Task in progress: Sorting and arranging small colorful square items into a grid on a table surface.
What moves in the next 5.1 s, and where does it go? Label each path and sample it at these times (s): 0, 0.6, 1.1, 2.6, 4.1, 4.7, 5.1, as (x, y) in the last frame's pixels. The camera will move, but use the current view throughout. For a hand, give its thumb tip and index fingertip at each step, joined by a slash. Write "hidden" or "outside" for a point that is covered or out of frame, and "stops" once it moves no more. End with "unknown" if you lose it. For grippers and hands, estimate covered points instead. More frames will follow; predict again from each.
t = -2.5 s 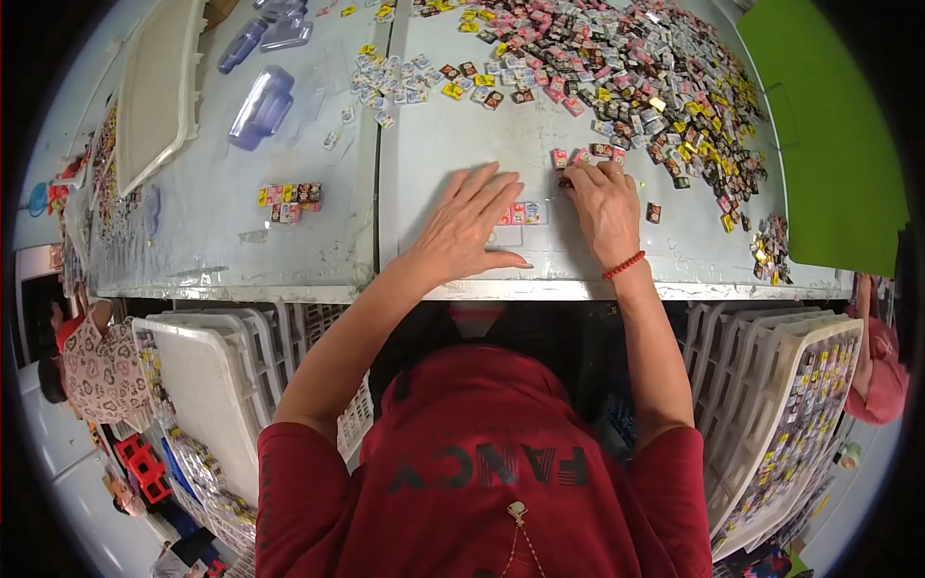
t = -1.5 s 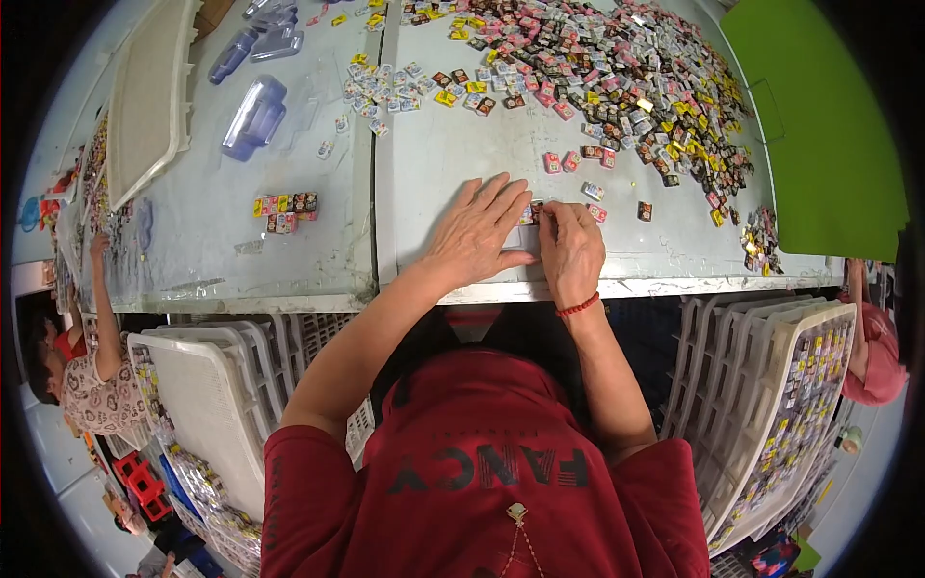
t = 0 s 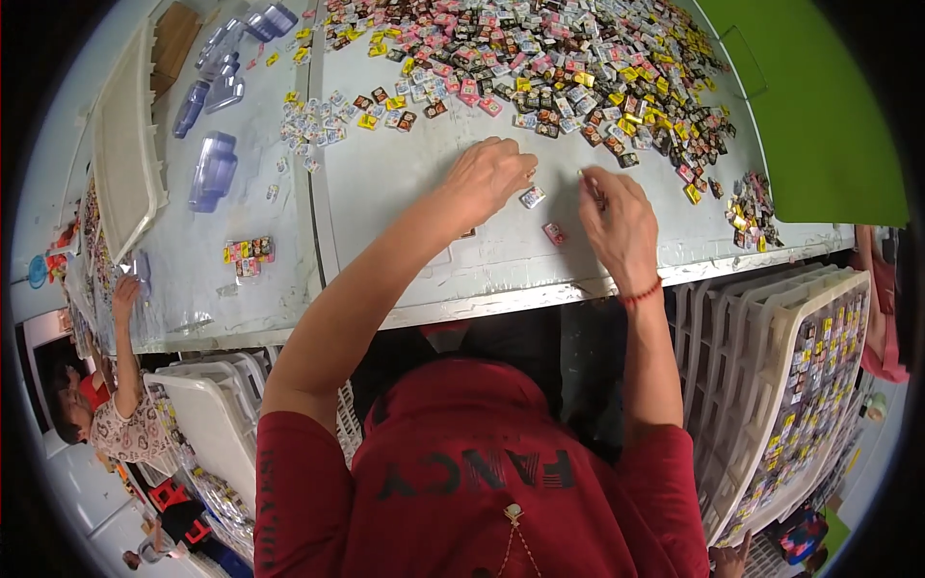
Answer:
clear blister tray with mostly pink erasers: hidden hidden (396, 237) (396, 237) (438, 232) stops
dark brown eraser: (599, 201) (599, 201) (599, 201) (600, 233) hidden hidden hidden
pink eraser: (555, 233) (555, 233) (561, 230) (570, 230) (435, 249) stops
left hand: (520, 182)/(527, 165) (516, 209)/(537, 183) (529, 226)/(542, 204) (560, 235)/(574, 216) (430, 272)/(434, 251) (441, 288)/(436, 247) (439, 261)/(438, 242)
right hand: (588, 193)/(591, 175) (573, 248)/(587, 219) (557, 240)/(567, 212) (602, 246)/(608, 227) (462, 264)/(450, 244) (464, 266)/(453, 245) (459, 260)/(454, 244)

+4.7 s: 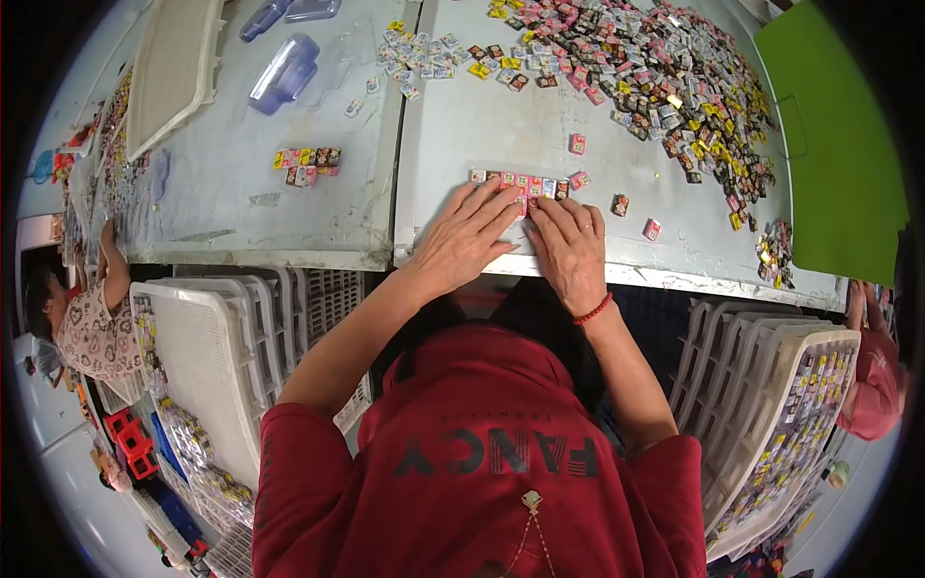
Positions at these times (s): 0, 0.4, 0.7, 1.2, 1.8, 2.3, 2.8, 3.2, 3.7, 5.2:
left hand: (506, 247)/(516, 205) (512, 220)/(519, 201) (517, 217)/(521, 199) (510, 217)/(520, 198) (517, 217)/(522, 202) (507, 212)/(518, 202) (508, 251)/(518, 200) (454, 182)/(449, 166) (471, 183)/(460, 167) (468, 182)/(462, 169)
right hand: (536, 230)/(535, 206) (534, 223)/(536, 206) (532, 228)/(536, 210) (534, 228)/(535, 208) (535, 227)/(536, 207) (534, 227)/(535, 206) (537, 226)/(537, 204) (582, 197)/(588, 181) (526, 208)/(528, 194) (522, 208)/(523, 198)

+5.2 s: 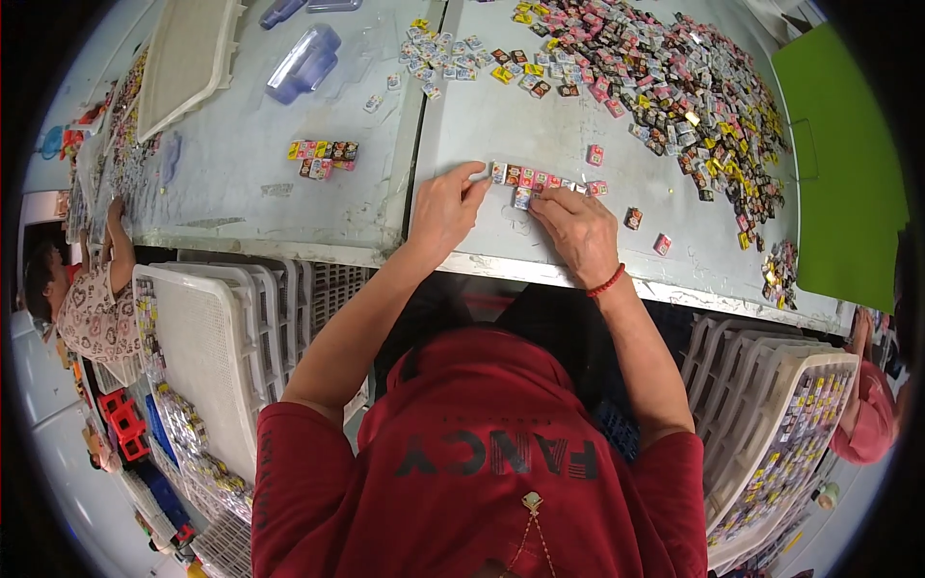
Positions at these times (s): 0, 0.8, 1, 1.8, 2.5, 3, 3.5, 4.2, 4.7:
clear blister tray with mostly pink erasers: (535, 184) (528, 179) (536, 183) (321, 151) stops
clear plastic blister tray: hidden hidden hidden hidden hidden hidden (517, 231) (535, 213) (535, 213)
dark brown eraser: hidden (543, 195) (554, 202) (341, 172) hidden hidden hidden hidden hidden
black wrapped eraser: hidden (572, 177) (584, 188) (366, 153) hidden hidden hidden hidden hidden
blue and white eraser: (522, 198) (514, 191) (522, 197) (322, 173) hidden hidden hidden hidden hidden
pink eraser: hidden (529, 192) (538, 199) (334, 174) hidden hidden hidden hidden hidden
left hand: (485, 185)/(479, 171) (486, 164)/(480, 174) (482, 164)/(478, 172) (293, 152)/(288, 152) (417, 36)/(380, 33) (411, 56)/(412, 47) (514, 238)/(517, 218) (542, 93)/(532, 61) (443, 35)/(440, 27)
right hand: (537, 214)/(539, 205) (590, 184)/(595, 175) (585, 192)/(591, 178) (381, 153)/(399, 132) (458, 207)/(459, 187) (485, 183)/(493, 157) (543, 197)/(566, 177) (555, 95)/(555, 72) (583, 98)/(581, 84)

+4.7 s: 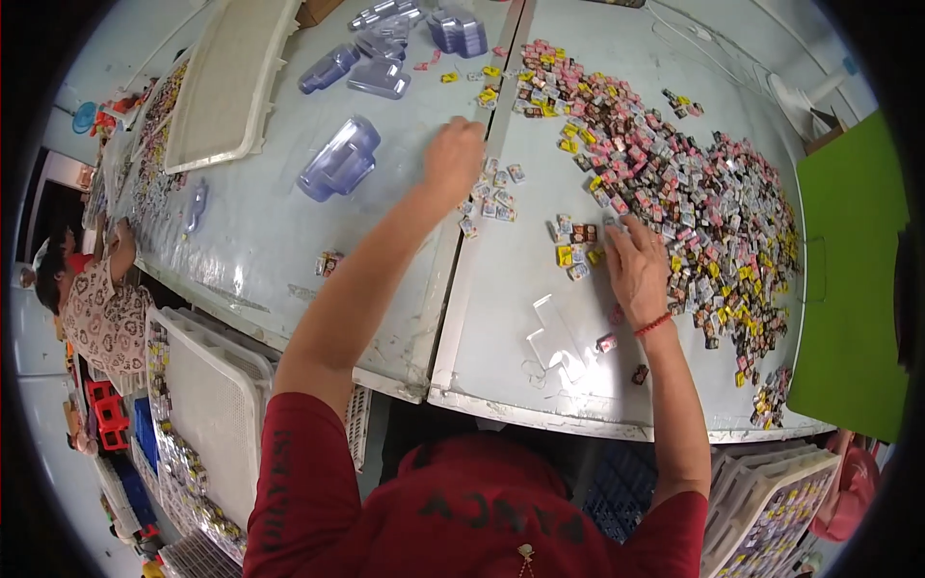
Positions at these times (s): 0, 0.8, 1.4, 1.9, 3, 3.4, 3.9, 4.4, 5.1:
left hand: (484, 150)/(482, 139) (504, 88)/(482, 67) (528, 83)/(521, 70) (565, 163)/(569, 145) (556, 292)/(565, 259) (538, 241)/(545, 217) (561, 237)/(565, 218) (538, 243)/(535, 235) (516, 253)/(524, 242)
right hand: (613, 244)/(614, 228) (577, 89)/(582, 69) (548, 83)/(541, 67) (619, 166)/(604, 146) (589, 277)/(595, 247) (604, 281)/(608, 258) (595, 227)/(587, 210) (591, 263)/(591, 247) (601, 271)/(608, 259)

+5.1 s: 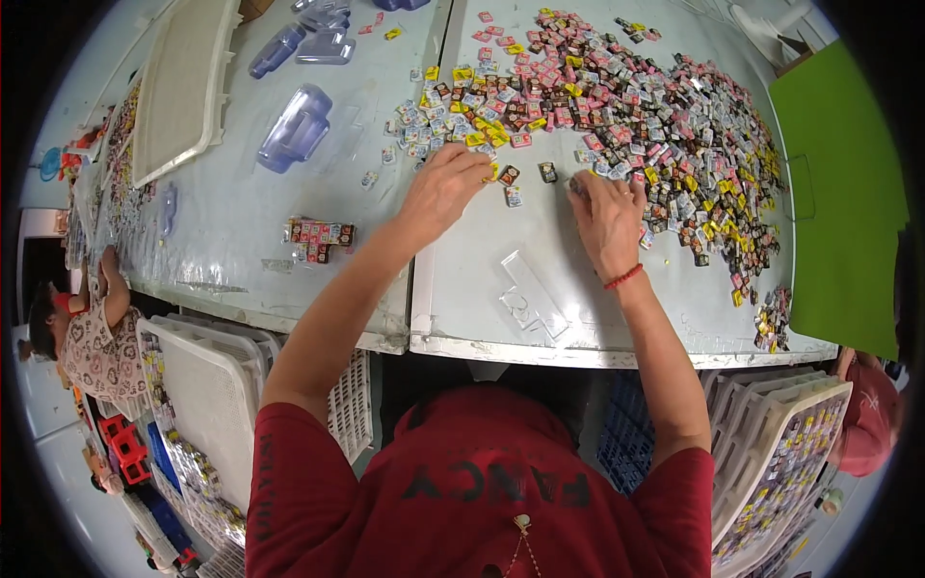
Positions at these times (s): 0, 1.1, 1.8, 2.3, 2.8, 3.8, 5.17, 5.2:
left hand: (481, 188)/(488, 175) (492, 167)/(494, 152) (487, 187)/(496, 162) (495, 175)/(507, 159) (495, 196)/(496, 170) (486, 200)/(492, 176) (538, 207)/(541, 171) (539, 208)/(541, 172)
right hand: (572, 195)/(578, 181) (564, 176)/(563, 168) (566, 205)/(565, 190) (518, 216)/(515, 202) (580, 186)/(581, 169) (578, 193)/(575, 171) (564, 204)/(556, 171) (565, 203)/(557, 172)

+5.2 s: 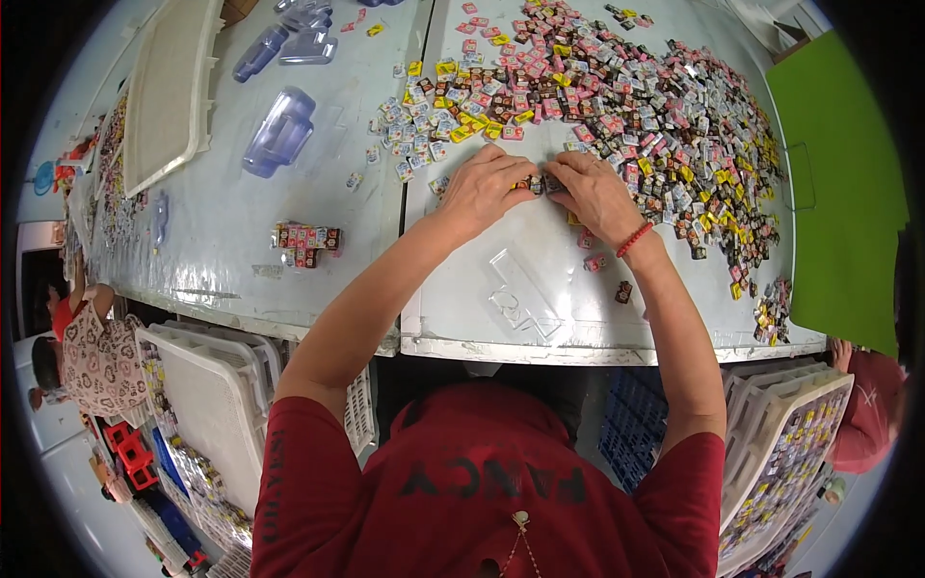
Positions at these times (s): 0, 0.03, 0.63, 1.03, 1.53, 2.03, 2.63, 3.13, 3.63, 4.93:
row of yellow, dark and white erasers: (529, 184) (529, 184) (529, 175) (527, 272) (518, 288) (523, 262) (526, 263) (527, 265) (532, 264) hidden
left hand: (529, 203)/(531, 165) (530, 203)/(531, 166) (525, 187)/(529, 165) (516, 277)/(532, 257) (506, 290)/(518, 276) (501, 272)/(519, 250) (496, 273)/(524, 248) (500, 273)/(502, 259) (499, 281)/(504, 260) (539, 275)/(551, 258)
right hand: (556, 198)/(547, 165) (557, 197)/(548, 165) (557, 186)/(548, 161) (552, 297)/(555, 271) (533, 313)/(542, 291) (552, 284)/(555, 259) (555, 282)/(560, 264) (559, 283)/(566, 264) (537, 300)/(566, 269) (583, 270)/(590, 257)

